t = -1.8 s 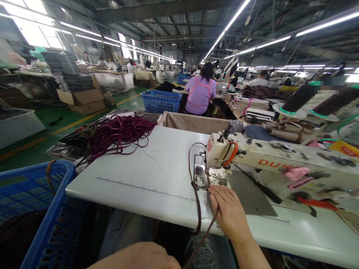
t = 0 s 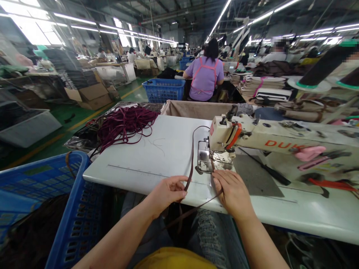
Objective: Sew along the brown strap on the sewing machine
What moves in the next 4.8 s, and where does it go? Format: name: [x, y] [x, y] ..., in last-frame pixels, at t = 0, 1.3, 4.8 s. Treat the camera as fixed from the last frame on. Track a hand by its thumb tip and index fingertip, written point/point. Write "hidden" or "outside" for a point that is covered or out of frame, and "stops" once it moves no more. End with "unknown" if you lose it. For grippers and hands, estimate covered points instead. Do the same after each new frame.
left hand: [190, 195]/[190, 182] [171, 193]/[173, 194] [188, 230]/[190, 211]

